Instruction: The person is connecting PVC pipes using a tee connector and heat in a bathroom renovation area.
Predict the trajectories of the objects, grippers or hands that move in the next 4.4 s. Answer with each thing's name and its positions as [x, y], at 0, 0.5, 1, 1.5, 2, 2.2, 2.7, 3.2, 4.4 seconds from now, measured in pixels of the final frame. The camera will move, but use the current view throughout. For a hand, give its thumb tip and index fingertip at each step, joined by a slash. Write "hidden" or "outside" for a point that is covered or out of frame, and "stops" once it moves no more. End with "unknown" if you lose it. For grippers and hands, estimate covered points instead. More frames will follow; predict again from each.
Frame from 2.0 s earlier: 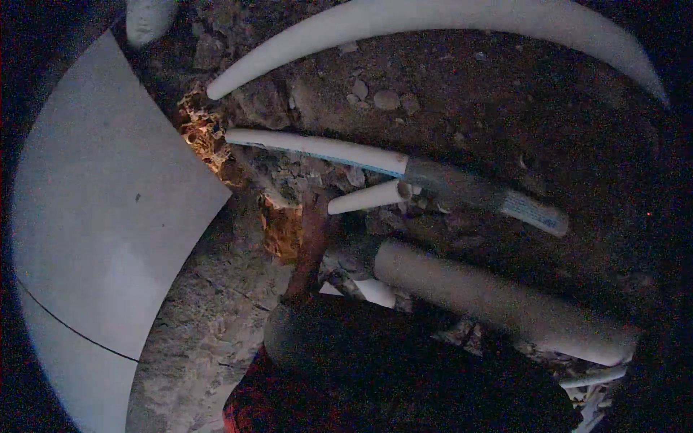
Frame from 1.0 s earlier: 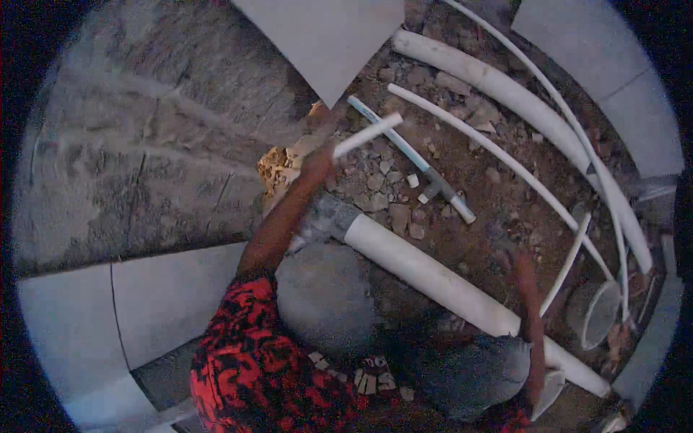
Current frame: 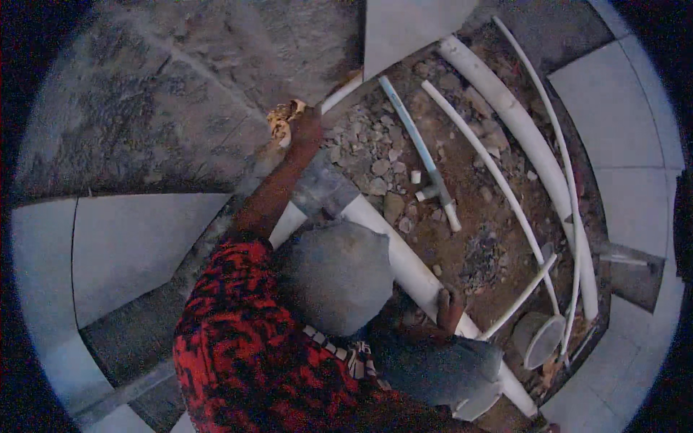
short white PVC pipe with blue stripe: [328, 103] [321, 99] [328, 96] [333, 97] [346, 106] [356, 134] [421, 230] [437, 234] [409, 237]
left hand: [318, 119]/[316, 105] [325, 114]/[322, 101] [318, 123]/[320, 102] [318, 126]/[316, 106] [322, 129]/[320, 110] [325, 166]/[321, 147] [381, 228]/[387, 208] [402, 220]/[409, 198] [374, 177]/[369, 171]
right hand: [445, 293]/[448, 287] [444, 290]/[448, 287] [437, 295]/[441, 292] [438, 292]/[444, 290] [438, 287]/[442, 280] [443, 279]/[449, 270] [466, 256]/[471, 247] [480, 281]/[482, 278] [450, 290]/[446, 283]

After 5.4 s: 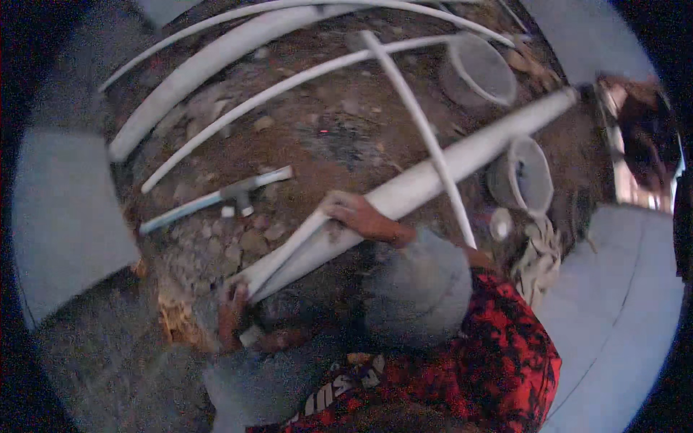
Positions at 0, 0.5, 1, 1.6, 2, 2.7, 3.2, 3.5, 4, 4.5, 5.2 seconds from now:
short white PVC pipe with blue stripe: [286, 252] [267, 240] [264, 199] [265, 221] [273, 227] [266, 227] [258, 197] [213, 213] [219, 237] [203, 269] [233, 252]
PVC pipe with gray tee connector: [217, 197] [217, 197] [217, 197] [217, 197] [217, 197] [217, 197] [217, 197] [217, 197] [213, 203] [235, 139] [253, 118]
left hand: [243, 287]/[236, 275] [276, 263]/[268, 241] [284, 210]/[273, 192] [282, 224]/[267, 213] [290, 226]/[280, 214] [290, 222]/[276, 213] [285, 176]/[275, 176] [224, 166]/[225, 169] [226, 195]/[215, 187] [211, 220]/[214, 198] [263, 201]/[264, 182]
right hand: [326, 209]/[324, 211] [324, 212]/[318, 217] [377, 268]/[355, 270] [443, 296]/[446, 293] [457, 296]/[464, 294] [473, 282]/[479, 281] [488, 297]/[482, 293] [432, 240]/[421, 239] [264, 179]/[260, 169] [286, 170]/[283, 146] [301, 168]/[298, 130]

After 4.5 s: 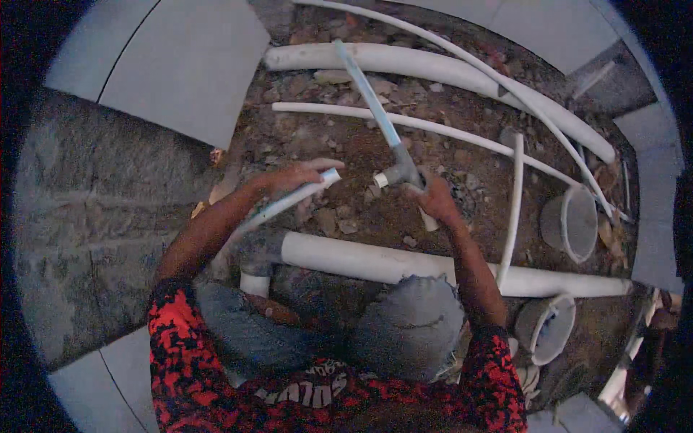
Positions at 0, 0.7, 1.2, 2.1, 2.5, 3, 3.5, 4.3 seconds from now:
short white PVC pipe with blue stripe: [284, 202] [329, 213] [367, 210] [320, 239] [297, 236] [309, 238] [325, 163] [382, 101]
PVC pipe with gray tee connector: [392, 139] [430, 141] [417, 148] [388, 194] [375, 206] [385, 206] stops
left hand: [325, 176]/[337, 163] [387, 201]/[392, 188] [385, 215]/[384, 200] [362, 251]/[366, 242] [356, 236]/[352, 224] [372, 237]/[366, 228] [395, 146]/[388, 143] [405, 110]/[402, 92]
right hand: [405, 193]/[414, 173] [428, 203]/[444, 175] [413, 218]/[427, 197] [400, 243]/[404, 230] [390, 246]/[400, 234] [438, 246]/[429, 244] [454, 266]/[447, 260] [577, 319]/[575, 311]

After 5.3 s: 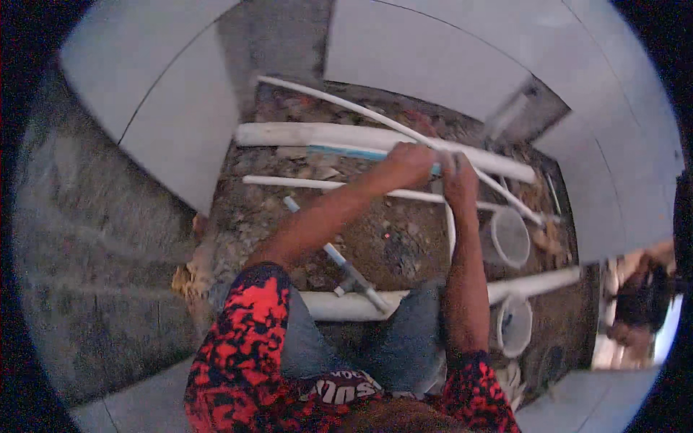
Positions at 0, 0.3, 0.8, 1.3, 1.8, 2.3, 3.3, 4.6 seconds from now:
short white PVC pipe with blue stripe: [374, 156] [380, 130] [393, 149] [384, 161] [362, 153] [387, 147] [313, 105] [368, 156]
left hand: [422, 167]/[423, 159] [400, 140]/[399, 134] [344, 144]/[343, 139] [282, 149]/[282, 136] [313, 143]/[307, 127] [319, 119]/[320, 113] [249, 92]/[246, 88] [379, 178]/[385, 164]
right hand: [442, 160]/[444, 151] [450, 155]/[448, 158] [457, 149]/[456, 149] [378, 168]/[386, 160] [399, 168]/[409, 170] [438, 163]/[435, 173] [380, 122]/[394, 124] [403, 163]/[406, 166]

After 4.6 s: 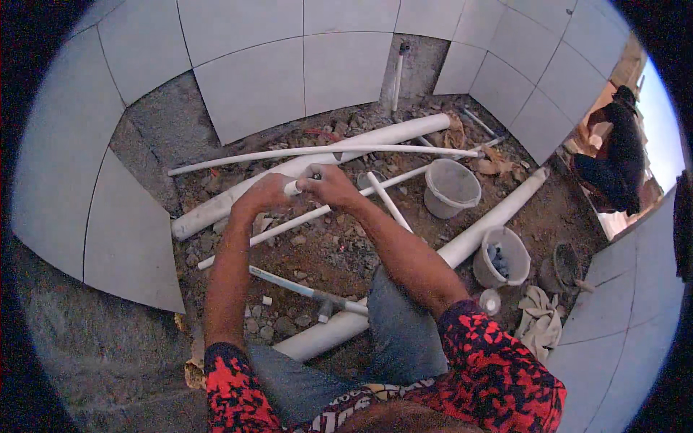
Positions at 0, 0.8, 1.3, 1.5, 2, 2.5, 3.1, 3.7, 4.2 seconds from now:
short white PVC pipe with blue stripe: [271, 195] [269, 201] [261, 195] [265, 191] [226, 193] [261, 188] [260, 187] [312, 159] [255, 211]
left hand: [292, 207]/[292, 192] [317, 191]/[314, 177] [306, 184]/[303, 169] [298, 182]/[302, 174] [270, 178]/[269, 171] [303, 184]/[309, 173] [310, 183]/[307, 172] [321, 171]/[320, 165] [317, 194]/[310, 172]
right hand: [299, 184]/[304, 184] [314, 160]/[307, 166] [329, 150]/[333, 152] [329, 164]/[333, 163] [278, 179]/[283, 176] [314, 167]/[320, 171] [315, 169]/[322, 172] [326, 181]/[326, 173] [317, 167]/[324, 161]

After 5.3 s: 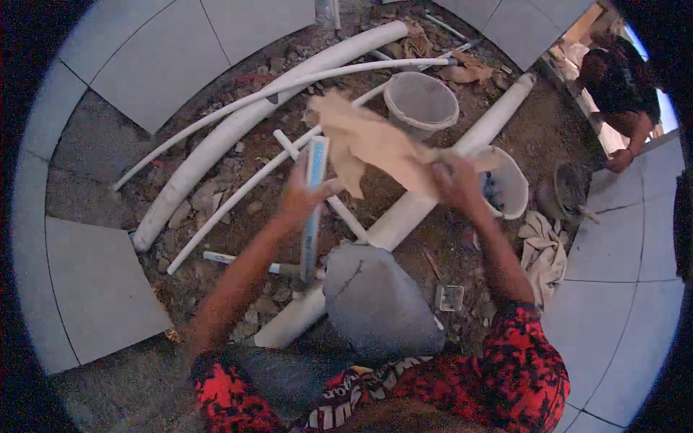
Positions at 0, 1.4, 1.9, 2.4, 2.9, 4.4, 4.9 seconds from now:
short white PVC pipe with blue stripe: [312, 206] [282, 205] [278, 190] [281, 213] [290, 211] [314, 184] [295, 231]
medium-length thin white PVC pipe: [355, 227] [355, 227] [355, 227] [355, 227] [355, 227] [514, 258] [490, 260]
piece of brown paper: [381, 146] [308, 175] [264, 191] [273, 171] [272, 178] [319, 186] [319, 186]
left hand: [341, 183]/[319, 150] [311, 176]/[283, 130] [282, 139]/[279, 137] [319, 180]/[288, 124] [299, 161]/[296, 143] [326, 199]/[312, 173] [321, 194]/[311, 181]
right hand: [434, 171]/[434, 162] [321, 129]/[333, 118] [291, 187]/[305, 124] [307, 163]/[316, 117] [289, 192]/[298, 136] [511, 274]/[520, 270] [408, 248]/[403, 235]

